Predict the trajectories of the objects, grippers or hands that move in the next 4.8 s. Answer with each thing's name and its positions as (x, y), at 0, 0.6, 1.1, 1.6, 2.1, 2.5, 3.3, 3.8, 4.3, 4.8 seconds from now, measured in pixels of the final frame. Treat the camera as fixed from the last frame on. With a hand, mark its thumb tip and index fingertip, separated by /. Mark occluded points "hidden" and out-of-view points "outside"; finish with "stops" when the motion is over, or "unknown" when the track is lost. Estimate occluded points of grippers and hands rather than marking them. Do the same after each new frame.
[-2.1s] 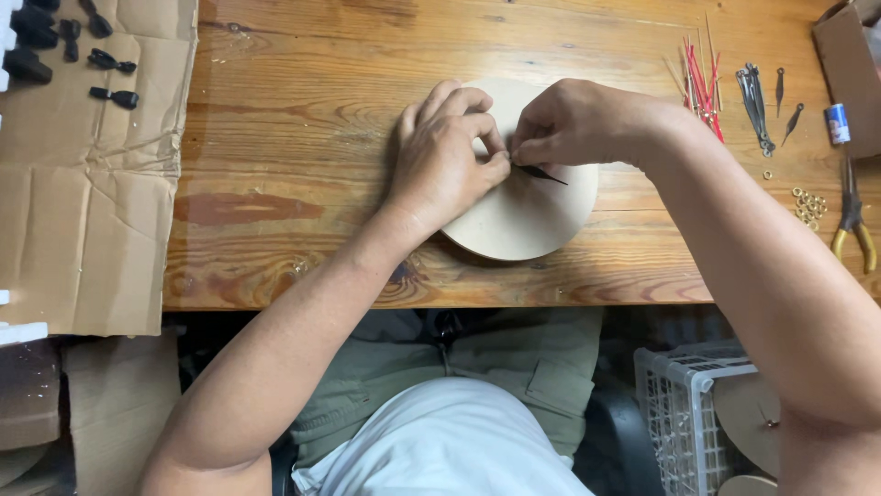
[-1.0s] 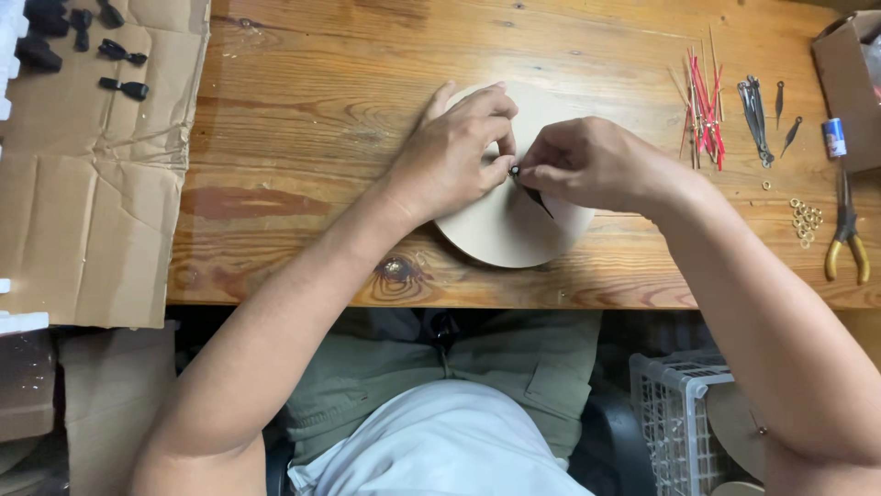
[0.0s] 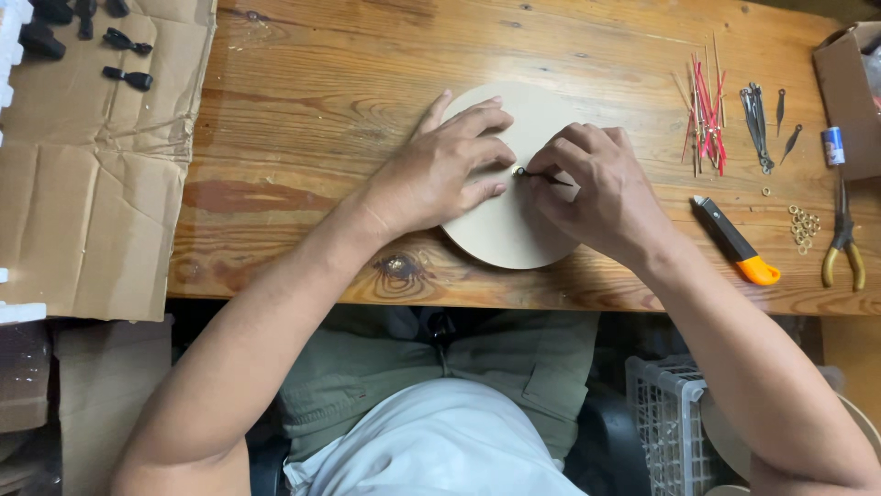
left hand: (503, 191)/(507, 170) (507, 178)/(503, 164) (520, 173)/(514, 171) (517, 171)/(513, 173) (514, 167)/(510, 174) (514, 169)/(510, 171) (508, 172)/(514, 178) (512, 214)/(518, 173) (515, 193)/(512, 179) (505, 185)/(511, 177)
right hand: (533, 185)/(535, 171) (532, 182)/(533, 171) (543, 183)/(536, 178) (535, 171)/(533, 170) (537, 166)/(533, 171) stops

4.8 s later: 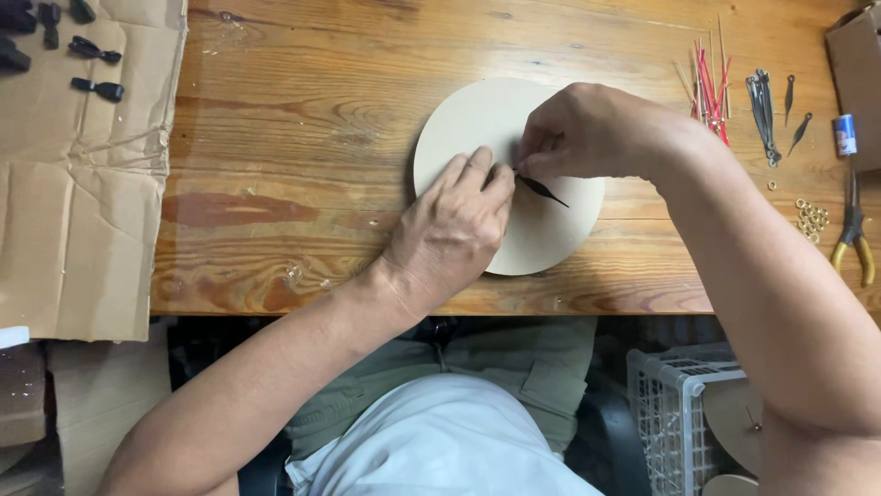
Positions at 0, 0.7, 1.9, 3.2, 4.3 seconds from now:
right hand: (530, 167)/(529, 169) (537, 165)/(541, 182) (534, 166)/(537, 182) (539, 171)/(534, 179) (537, 165)/(543, 183)

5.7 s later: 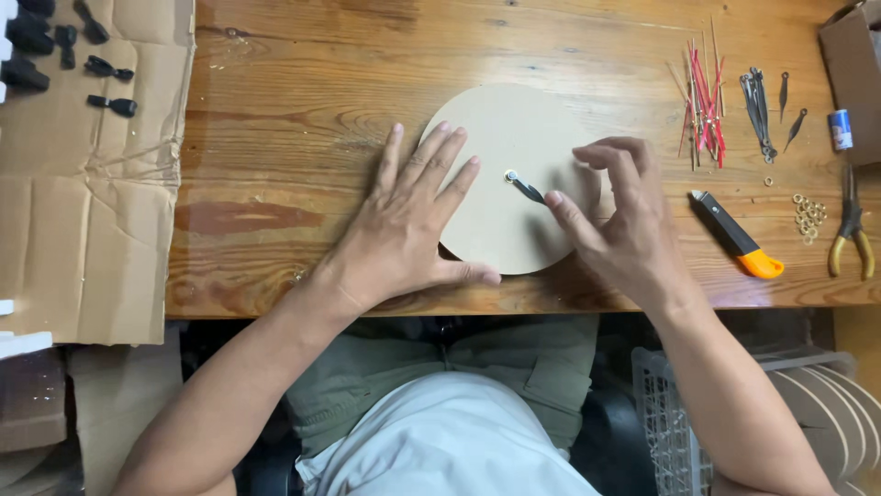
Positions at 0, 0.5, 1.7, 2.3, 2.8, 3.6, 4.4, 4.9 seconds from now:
black clock hand: (531, 193) (530, 190) (528, 186) (534, 184) (533, 184) (533, 185) (535, 178) (541, 176)
left hand: (499, 285)/(477, 157) (500, 188)/(504, 177) (510, 182)/(507, 179) (510, 179)/(505, 180) (508, 182)/(506, 181) (515, 175)/(511, 175) (513, 172)/(511, 170) (532, 180)/(521, 170)
right hand: (553, 198)/(577, 159) (523, 206)/(535, 183) (527, 190)/(535, 180) (528, 191)/(536, 175) (531, 189)/(535, 176) (528, 197)/(540, 177) (583, 201)/(588, 187) (579, 194)/(576, 179)

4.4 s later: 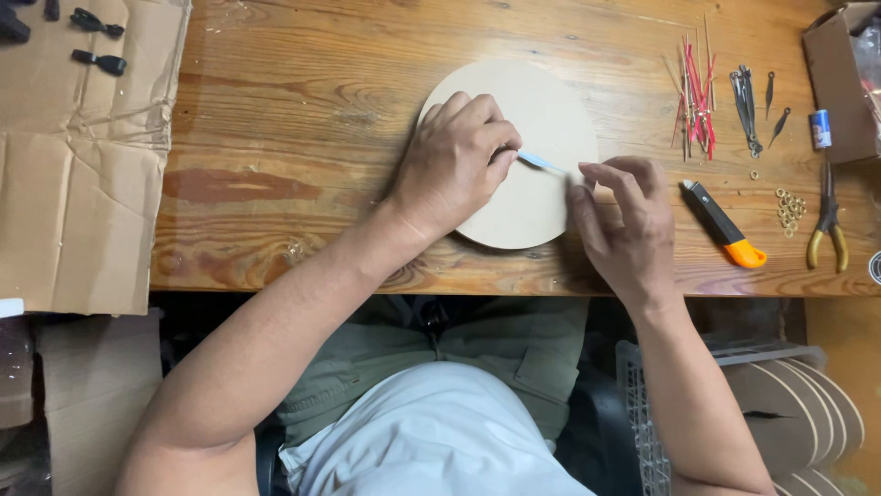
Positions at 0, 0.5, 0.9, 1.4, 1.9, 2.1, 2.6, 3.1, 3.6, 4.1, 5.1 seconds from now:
round wooden clock face: (508, 154) (508, 154) (508, 154) (508, 154) (508, 154) (508, 154) (508, 154) (508, 154) (512, 154) (519, 168) (529, 198)
left hand: (514, 154)/(512, 152) (532, 164)/(521, 153) (536, 166)/(525, 156) (536, 162)/(523, 158) (534, 169)/(526, 152) (521, 169)/(529, 142) (499, 173)/(490, 166) (496, 178)/(493, 163) (466, 246)/(454, 95) (520, 255)/(444, 110) (489, 225)/(489, 186)
right hand: (582, 185)/(588, 170) (579, 178)/(576, 163) (584, 183)/(562, 164) (585, 183)/(559, 163) (579, 183)/(565, 159) (578, 183)/(573, 158) (563, 191)/(549, 162) (564, 189)/(550, 160) (594, 182)/(613, 140) (629, 168)/(612, 148) (593, 200)/(605, 179)

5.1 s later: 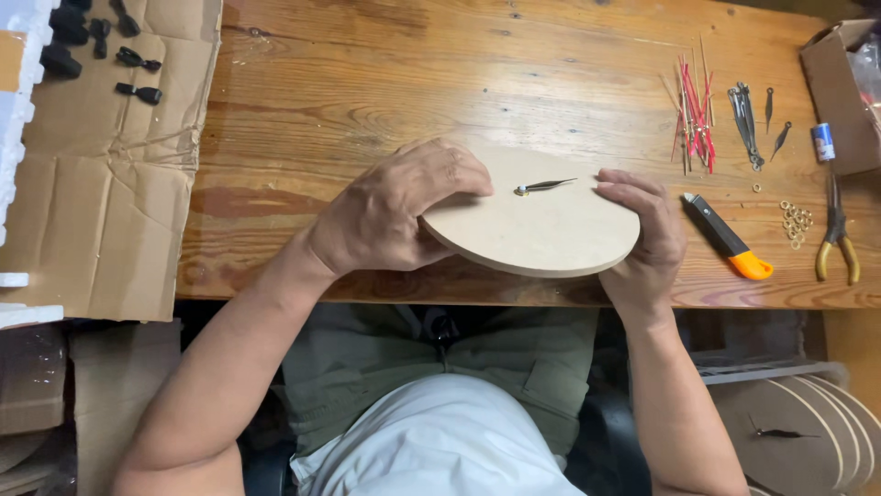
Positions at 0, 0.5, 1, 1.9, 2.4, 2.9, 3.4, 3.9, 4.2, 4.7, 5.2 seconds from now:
round wooden clock face: (527, 209) (532, 235) (534, 241) (532, 250) (507, 240) stops
black clock hand: (545, 185) (544, 204) (546, 210) (550, 219) (528, 217) stops
left hand: (489, 234)/(488, 197) (493, 267)/(502, 231) (499, 293)/(508, 232) (495, 261)/(519, 241) (477, 252)/(495, 251) (454, 276)/(501, 234) (470, 271)/(503, 237) (480, 266)/(501, 240) (478, 270)/(503, 239) (480, 263)/(506, 234) (472, 263)/(502, 233)
right hand: (591, 211)/(601, 191) (588, 224)/(599, 205) (584, 242)/(597, 210) (571, 297)/(545, 232) (556, 267)/(524, 238) stops

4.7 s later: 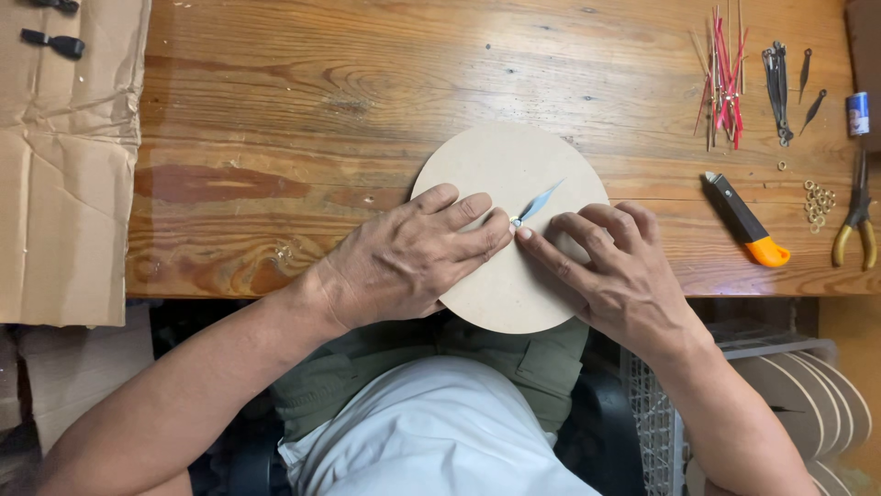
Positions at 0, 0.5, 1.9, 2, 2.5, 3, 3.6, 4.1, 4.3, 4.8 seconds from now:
black clock hand: (535, 205) (535, 204) (540, 192) (540, 192) (538, 191) (536, 193) (534, 193) (532, 192) (531, 194) (526, 189)
left hand: (480, 258)/(510, 225) (470, 257)/(505, 223) (439, 230)/(476, 213) (441, 233)/(476, 212) (441, 237)/(474, 214) (440, 237)/(473, 210) (441, 237)/(470, 210) (437, 226)/(469, 211) (434, 226)/(469, 214) (439, 237)/(460, 214)
right hand: (561, 260)/(524, 231) (563, 260)/(528, 226) (598, 254)/(618, 233) (597, 249)/(620, 218) (571, 236)/(604, 170) (571, 232)/(592, 171) (570, 232)/(582, 178) (578, 227)/(588, 172) (578, 227)/(590, 171) (570, 216)/(587, 178)

